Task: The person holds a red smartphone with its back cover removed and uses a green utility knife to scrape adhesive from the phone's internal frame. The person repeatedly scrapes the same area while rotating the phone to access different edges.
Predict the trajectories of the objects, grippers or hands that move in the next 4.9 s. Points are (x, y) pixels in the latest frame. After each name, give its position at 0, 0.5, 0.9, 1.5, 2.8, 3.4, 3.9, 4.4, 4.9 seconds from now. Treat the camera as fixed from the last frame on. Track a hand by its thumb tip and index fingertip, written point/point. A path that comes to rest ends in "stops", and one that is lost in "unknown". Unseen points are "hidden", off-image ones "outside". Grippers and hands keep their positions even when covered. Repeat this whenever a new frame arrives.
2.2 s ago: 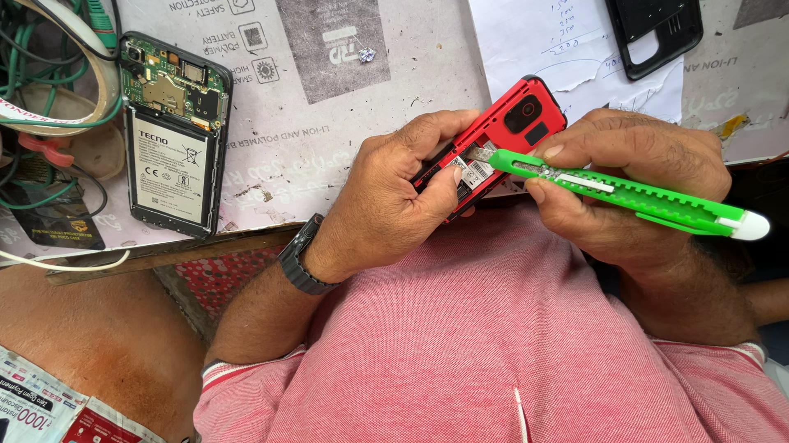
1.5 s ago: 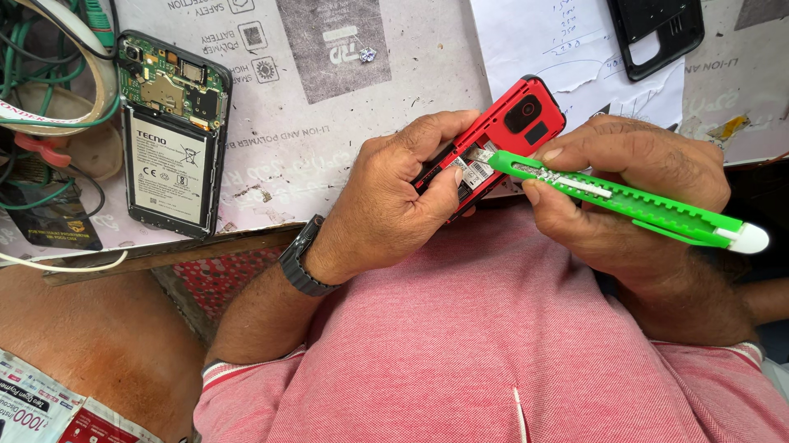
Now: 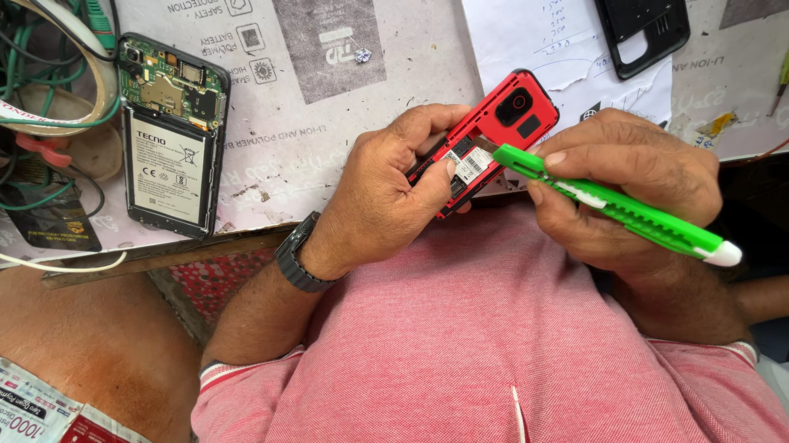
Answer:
green utility knife: (610, 201) (601, 204) (600, 199) (594, 206) (596, 201) (597, 203) (598, 203) (597, 202) (603, 201)
right hand: (530, 173)/(557, 157) (522, 171)/(550, 160) (522, 170)/(551, 153) (514, 179)/(544, 164) (521, 175)/(545, 163) stops

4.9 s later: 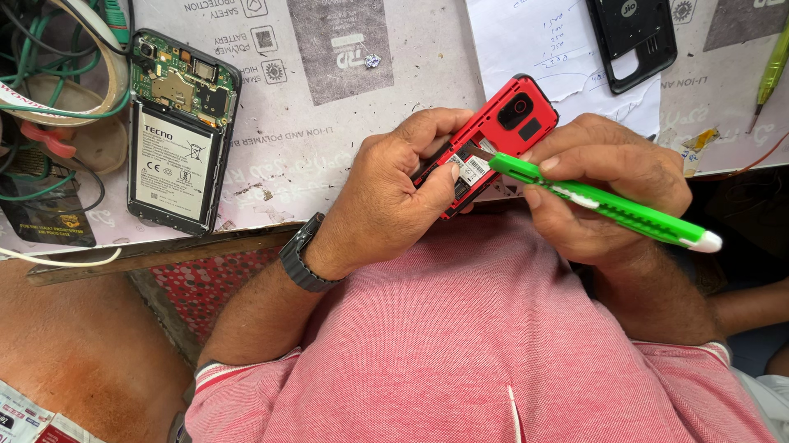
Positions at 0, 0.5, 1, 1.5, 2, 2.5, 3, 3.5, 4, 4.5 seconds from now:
green utility knife: (599, 199) (602, 195) (602, 187) (615, 194) (718, 174) (704, 149) (698, 149) (650, 203) (624, 194) (617, 190)
right hand: (524, 176)/(552, 162) (530, 170)/(559, 157) (529, 170)/(557, 150) (540, 174)/(571, 156) (668, 165)/(703, 140) (679, 157)/(703, 126) (674, 157)/(699, 128) (587, 174)/(621, 166) (537, 171)/(574, 161) (535, 168)/(570, 154)

